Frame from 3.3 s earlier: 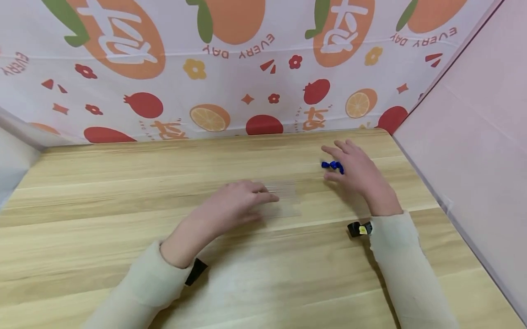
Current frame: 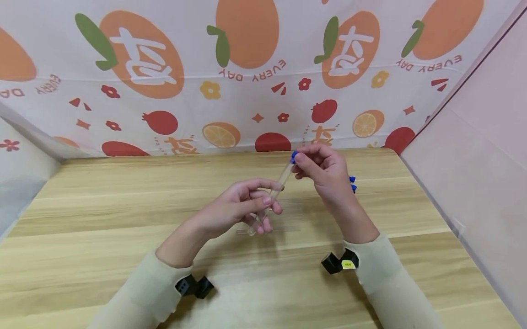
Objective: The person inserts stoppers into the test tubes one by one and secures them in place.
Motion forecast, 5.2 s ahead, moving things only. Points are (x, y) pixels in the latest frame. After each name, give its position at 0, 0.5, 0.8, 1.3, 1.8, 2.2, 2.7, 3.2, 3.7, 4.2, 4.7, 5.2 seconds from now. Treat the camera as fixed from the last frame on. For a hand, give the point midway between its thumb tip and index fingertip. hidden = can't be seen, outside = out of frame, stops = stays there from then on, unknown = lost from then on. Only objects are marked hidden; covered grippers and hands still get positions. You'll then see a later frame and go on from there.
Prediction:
clear test tube: (272, 196) (277, 193) (278, 189) (276, 190) (269, 187) (268, 188) (267, 188) (267, 189) (265, 194) (273, 197) (264, 184) (254, 168)
blue stopper: (295, 157) (297, 152) (296, 150) (293, 153) (287, 154) (287, 159) (285, 162) (285, 162) (282, 159) (286, 161) (275, 151) (257, 135)
left hand: (264, 195) (268, 192) (271, 195) (268, 193) (262, 189) (261, 191) (261, 191) (262, 189) (263, 191) (266, 205) (253, 184) (242, 167)
right hand: (283, 155) (283, 150) (285, 147) (283, 150) (276, 152) (275, 159) (274, 163) (274, 161) (272, 158) (273, 158) (263, 156) (251, 152)

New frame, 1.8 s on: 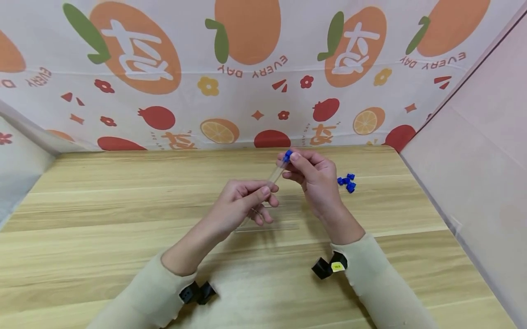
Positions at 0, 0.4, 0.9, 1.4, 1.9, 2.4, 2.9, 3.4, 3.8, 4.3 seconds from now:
clear test tube: (268, 189) (268, 190) (267, 190) (267, 191) (265, 195) (272, 198) (263, 185) (254, 167) (248, 167) (246, 170)
blue stopper: (288, 156) (288, 161) (286, 164) (285, 163) (282, 160) (287, 162) (275, 151) (256, 134) (250, 134) (249, 136)
left hand: (262, 191) (261, 193) (261, 193) (262, 191) (263, 192) (265, 206) (252, 185) (241, 167) (236, 165) (234, 166)
right hand: (276, 153) (275, 161) (275, 165) (274, 162) (272, 159) (273, 158) (263, 156) (250, 152) (241, 160) (239, 162)

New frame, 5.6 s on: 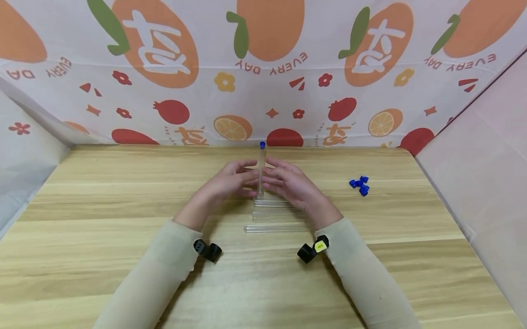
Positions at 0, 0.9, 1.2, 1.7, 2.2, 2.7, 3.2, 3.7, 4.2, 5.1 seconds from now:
left hand: (244, 167) (244, 170) (244, 170) (244, 165) (244, 167) (245, 163) (248, 169) (264, 181) (270, 194) (270, 195)
right hand: (253, 164) (252, 169) (252, 170) (255, 164) (251, 169) (265, 158) (318, 147) (334, 165) (342, 176) (340, 184)

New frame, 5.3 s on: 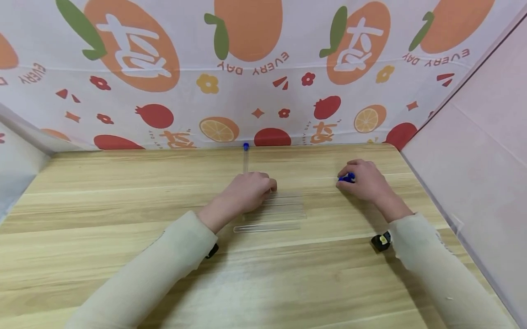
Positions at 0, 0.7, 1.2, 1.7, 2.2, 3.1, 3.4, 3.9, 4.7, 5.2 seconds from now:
clear test tube: (273, 195) (271, 189) (267, 183) (265, 185) (267, 185) (275, 193) (276, 192) (275, 192) (272, 194) (274, 198)
blue stopper: (341, 178) (333, 170) (311, 154) (308, 147) (310, 148) (298, 155) (296, 155) (292, 155) (290, 159) (293, 162)
left hand: (258, 192) (256, 187) (248, 186) (248, 187) (249, 187) (260, 195) (260, 194) (261, 194) (263, 194) (265, 199)
right hand: (326, 182) (316, 172) (296, 151) (293, 141) (296, 140) (284, 148) (282, 149) (277, 153) (278, 155) (280, 157)

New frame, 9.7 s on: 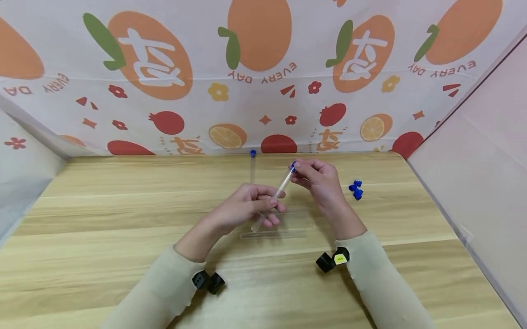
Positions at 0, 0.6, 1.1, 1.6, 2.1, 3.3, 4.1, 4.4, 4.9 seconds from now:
clear test tube: (274, 199) (273, 201) (269, 203) (270, 200) (265, 203) (272, 183) (272, 178) (270, 175) (267, 174)
blue stopper: (293, 166) (290, 168) (290, 171) (290, 169) (283, 171) (272, 152) (270, 153) (268, 153) (265, 152)
left hand: (268, 202) (269, 200) (266, 200) (267, 197) (264, 197) (257, 177) (256, 171) stops
right hand: (282, 164) (280, 168) (279, 172) (277, 168) (271, 170) (264, 172) (262, 164) stops

